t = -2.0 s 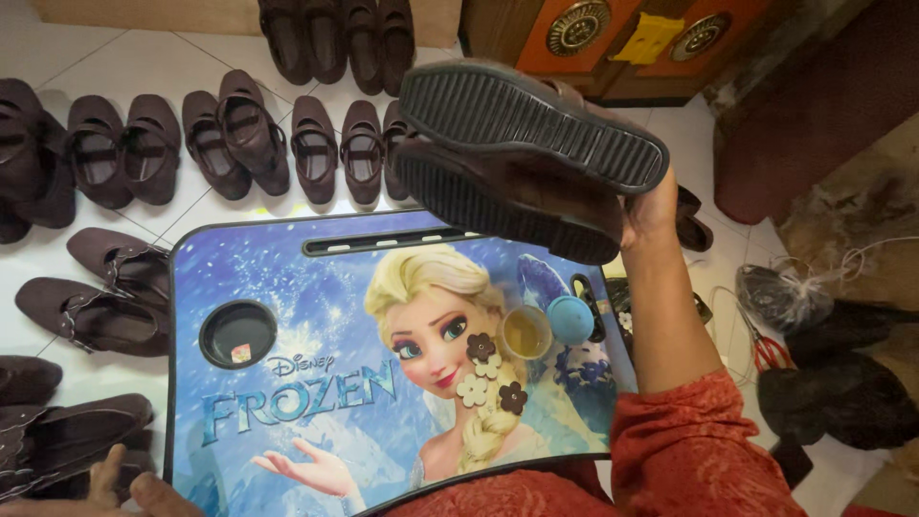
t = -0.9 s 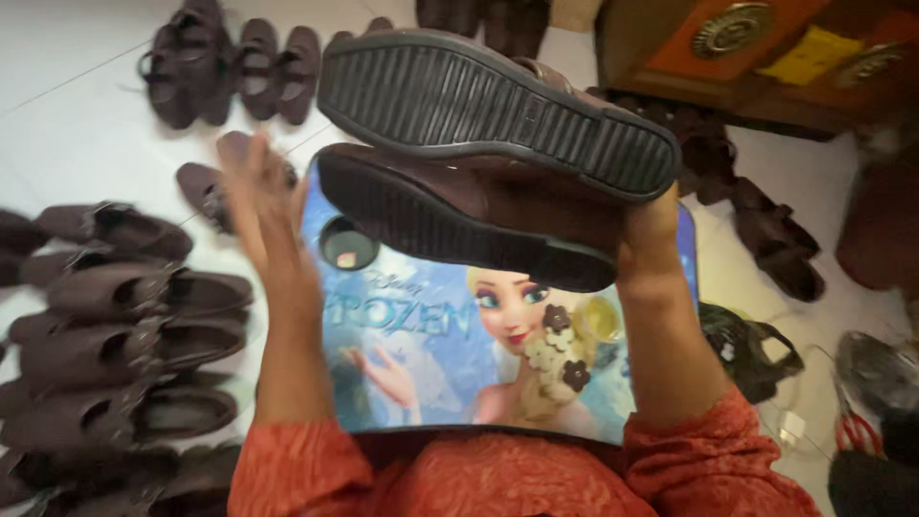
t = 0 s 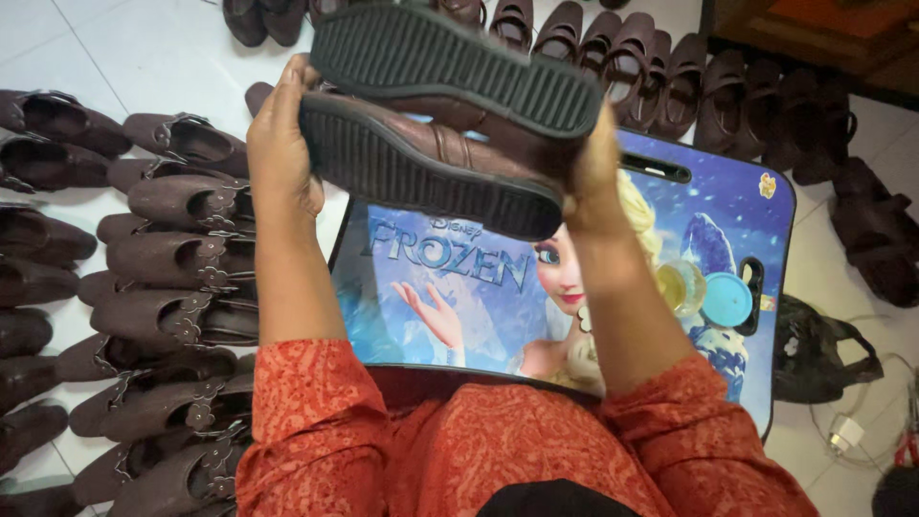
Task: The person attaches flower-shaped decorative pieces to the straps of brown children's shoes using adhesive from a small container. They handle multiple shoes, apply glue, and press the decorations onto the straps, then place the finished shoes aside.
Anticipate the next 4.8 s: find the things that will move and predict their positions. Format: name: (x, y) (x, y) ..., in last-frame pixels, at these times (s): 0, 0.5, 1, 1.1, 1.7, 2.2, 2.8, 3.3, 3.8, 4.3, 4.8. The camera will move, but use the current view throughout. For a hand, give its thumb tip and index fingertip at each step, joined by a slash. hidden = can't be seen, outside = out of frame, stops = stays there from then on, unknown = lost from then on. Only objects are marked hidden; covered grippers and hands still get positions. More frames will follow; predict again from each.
brown strap shoe: (454, 72) (437, 162) (431, 171) stops
brown strap shoe: (431, 167) (503, 189) (503, 202) stops
bunch of brown and white flower decorations: hidden hidden hidden hidden hidden hidden hidden hidden (854, 364) (680, 363) (582, 312)
left hand: (286, 73)/(297, 57) (348, 169)/(361, 157) (404, 233)/(395, 205) (507, 279)/(508, 254) (656, 327)/(662, 277) (649, 320)/(653, 264) (661, 307)/(663, 256) (666, 305)/(665, 253) (660, 298)/(652, 245) (593, 278)/(590, 245) (573, 297)/(574, 262)
right hand: (599, 59)/(551, 51) (394, 226)/(395, 172) (654, 314)/(677, 286) (734, 325)/(777, 297) (816, 345)/(918, 326) (843, 339)/outside (768, 325)/(866, 313) (788, 321)/(871, 302) (847, 348)/outside (676, 359)/(706, 312) (711, 301)/(735, 268)

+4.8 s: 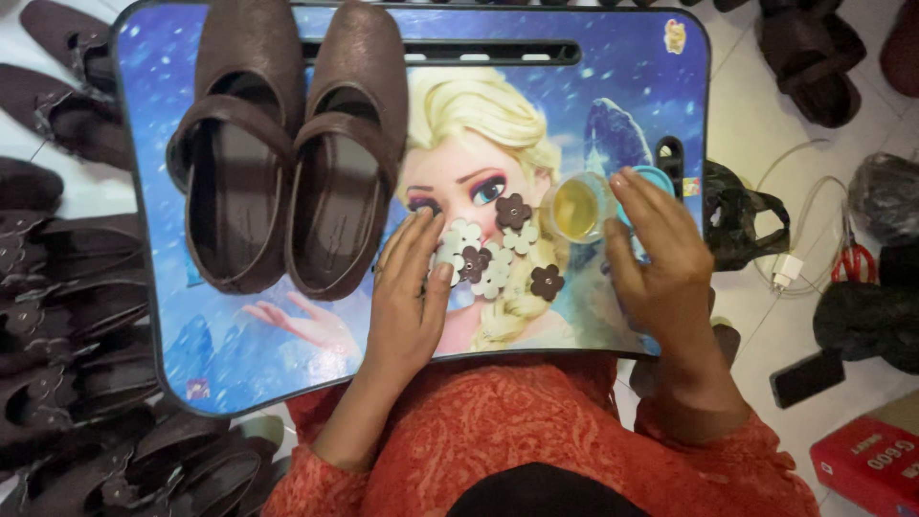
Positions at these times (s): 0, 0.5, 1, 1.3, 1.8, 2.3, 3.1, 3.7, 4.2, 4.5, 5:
brown strap shoe: (347, 149) (347, 149) (347, 149) (347, 149) (347, 149) (347, 149) (347, 149) (347, 149) (347, 149) (363, 129) (421, 214)
brown flower decoration with white back: (461, 237) (461, 237) (467, 237) (488, 231) (510, 246) (506, 258) (499, 267) (491, 267) (518, 246) (496, 222) (441, 270)
left hand: (444, 264)/(437, 218) (468, 273)/(457, 260) (460, 242)/(449, 204) (482, 240)/(473, 199) (498, 262)/(494, 211) (493, 276)/(479, 213) (480, 278)/(461, 217) (466, 278)/(447, 216) (441, 245)/(428, 207) (413, 188)/(384, 183) (406, 285)/(394, 248)
right hand: (605, 223)/(621, 178) (551, 248)/(582, 203) (569, 272)/(599, 227) (563, 277)/(597, 245) (552, 272)/(531, 248) (541, 272)/(520, 250) (529, 284)/(508, 261) (553, 286)/(538, 270) (539, 251)/(602, 167) (522, 224)/(565, 120) (461, 268)/(462, 155)

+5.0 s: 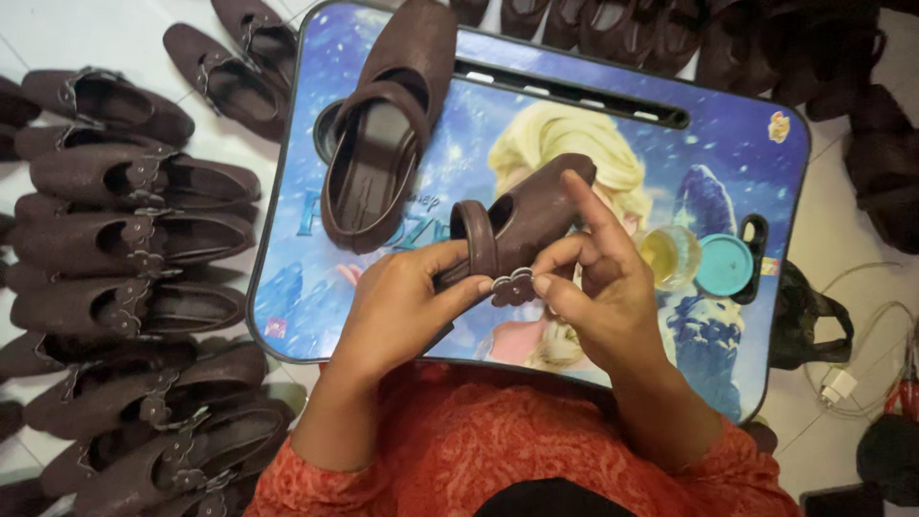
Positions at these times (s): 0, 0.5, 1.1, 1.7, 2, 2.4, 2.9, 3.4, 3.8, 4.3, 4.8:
brown strap shoe: (505, 230) (470, 214) (472, 201) (476, 196) (477, 196) (478, 197) (480, 201) (488, 206) (491, 208) stops
brown flower decoration with white back: (514, 286) (473, 271) (470, 248) (462, 242) (461, 240) (462, 240) (465, 243) (475, 252) stops
left hand: (489, 287)/(482, 252) (457, 281)/(456, 245) (468, 260)/(457, 241) (460, 248)/(456, 248) (461, 244)/(455, 244) (464, 244)/(454, 239) (478, 251)/(456, 244) (483, 261)/(454, 265) (488, 261)/(463, 263) (487, 261)/(453, 268) (485, 268)/(466, 260)
right hand: (545, 285)/(571, 182) (501, 267)/(519, 178) (498, 246)/(529, 162) (485, 244)/(522, 164) (482, 247)/(516, 164) (479, 249)/(512, 169) (482, 252)/(518, 173) (513, 267)/(553, 194) (498, 271)/(539, 208) (498, 269)/(532, 209) (549, 290)/(585, 233)

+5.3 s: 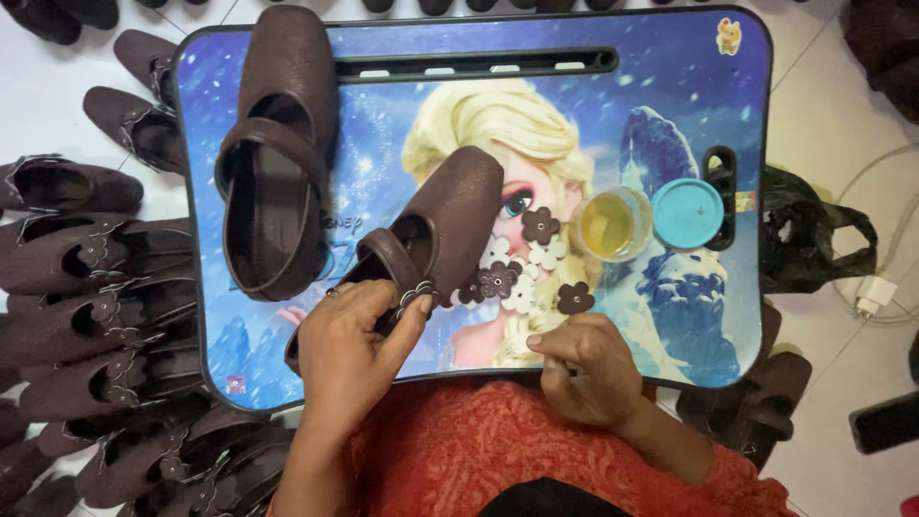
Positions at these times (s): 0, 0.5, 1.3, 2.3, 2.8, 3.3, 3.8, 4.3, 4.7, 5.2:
brown strap shoe: (416, 247) (408, 220) (443, 158) (481, 122) (421, 138) (466, 154) stops
brown flower decoration with white back: (418, 296) (410, 296) (445, 184) (497, 68) (412, 78) (459, 103) stops
brown flower decoration with white back: (540, 225) (540, 225) (540, 225) (540, 225) (540, 225) (540, 225) (540, 225) (541, 236) (527, 272) (521, 303)
small clear glue container: (613, 224) (613, 224) (632, 241) (611, 249) stops
left hand: (427, 302)/(391, 320) (448, 351)/(431, 299) (478, 245)/(466, 220) (461, 171)/(446, 143) (453, 189)/(439, 178) (491, 200)/(477, 188) (529, 246)/(517, 231) (550, 252)/(543, 221) (525, 296)/(526, 279) (493, 322)/(460, 237)
right hand: (556, 348)/(544, 342) (605, 352)/(663, 337) (614, 278)/(741, 205) (590, 291)/(699, 218) (574, 296)/(609, 247) (566, 289)/(596, 240) (586, 318)/(624, 285) (625, 370)/(632, 326) (629, 335)/(598, 313) (552, 336)/(526, 315)

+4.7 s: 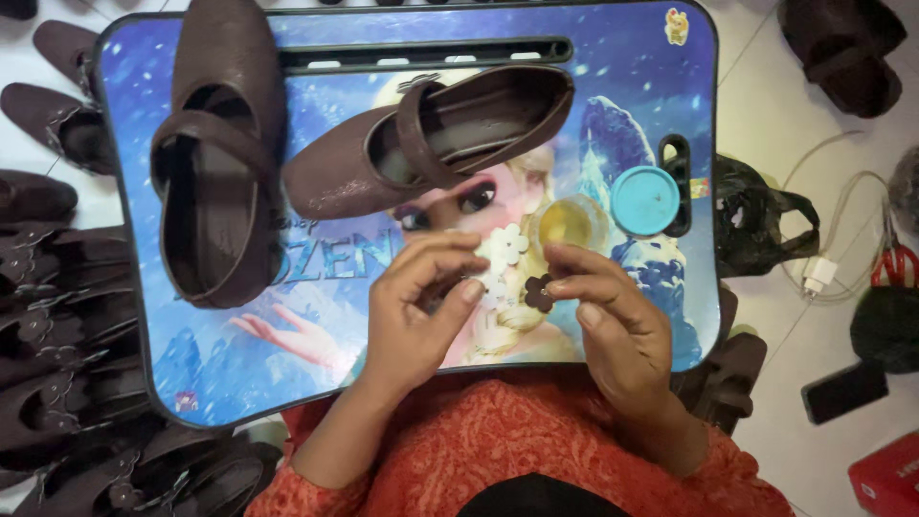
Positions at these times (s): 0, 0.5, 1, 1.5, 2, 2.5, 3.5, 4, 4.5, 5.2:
brown strap shoe: (427, 141) (427, 141) (427, 141) (427, 141) (427, 141) (427, 141) (427, 141) (426, 146) (432, 160) (427, 159)
brown flower decoration with white back: (488, 258) (486, 289) (483, 302) (473, 297) (478, 307) (475, 310) (478, 359) (506, 220) (478, 178) (468, 180)
left hand: (483, 278)/(482, 261) (451, 307)/(414, 221) (439, 323)/(400, 235) (430, 311)/(389, 232) (430, 319)/(405, 237) (425, 325)/(400, 240) (432, 367)/(442, 269) (418, 227)/(396, 201) (410, 210)/(409, 183) (428, 218)/(408, 184)
right hand: (586, 312)/(556, 291) (511, 318)/(483, 297) (500, 324)/(475, 301) (489, 335)/(463, 313) (504, 324)/(491, 299) (521, 322)/(487, 318) (478, 367)/(507, 290) (513, 246)/(540, 123) (482, 179)/(466, 50) (461, 175)/(439, 56)

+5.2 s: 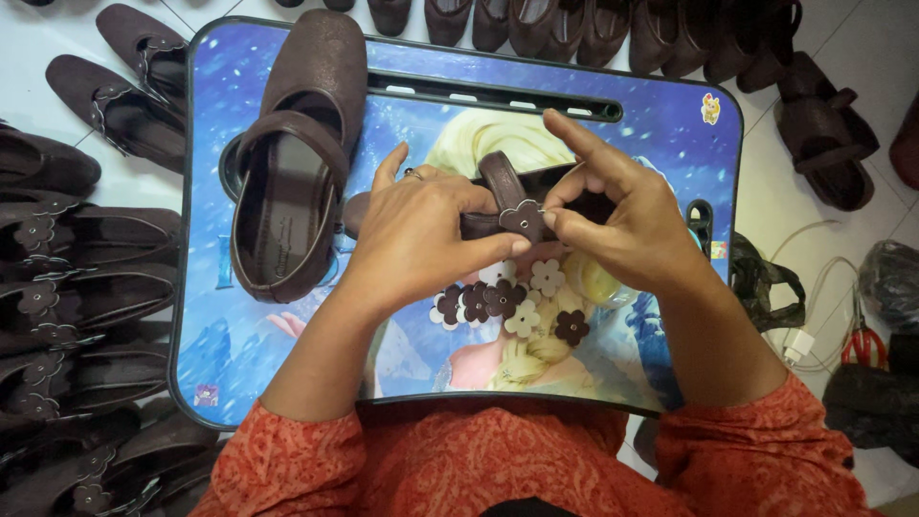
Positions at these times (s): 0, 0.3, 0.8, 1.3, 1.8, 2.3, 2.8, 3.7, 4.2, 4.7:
brown strap shoe: (495, 198) (496, 199) (494, 203) (494, 213) (496, 243) (498, 229) (497, 245) (495, 244) (495, 242) (465, 200)
brown flower decoration with white back: hidden hidden hidden (488, 172) (495, 195) (489, 183) (488, 198) (488, 196) (483, 199) (473, 143)
brown flower decoration with white back: (524, 223) (522, 223) (520, 227) (513, 249) (513, 294) (528, 267) (518, 299) (510, 294) (503, 299) (489, 253)
left hand: (519, 255)/(495, 220) (517, 240)/(496, 222) (511, 244)/(491, 230) (505, 267)/(489, 256) (500, 304)/(487, 292) (511, 279)/(498, 264) (510, 314)/(491, 288) (509, 328)/(488, 284) (499, 325)/(479, 280) (493, 342)/(499, 312)
right hand: (551, 220)/(553, 113) (551, 220)/(553, 113) (545, 228)/(547, 123) (520, 262)/(531, 147) (523, 307)/(524, 194) (515, 292)/(520, 172) (522, 310)/(496, 212) (506, 303)/(482, 207) (510, 297)/(483, 221) (478, 265)/(490, 165)

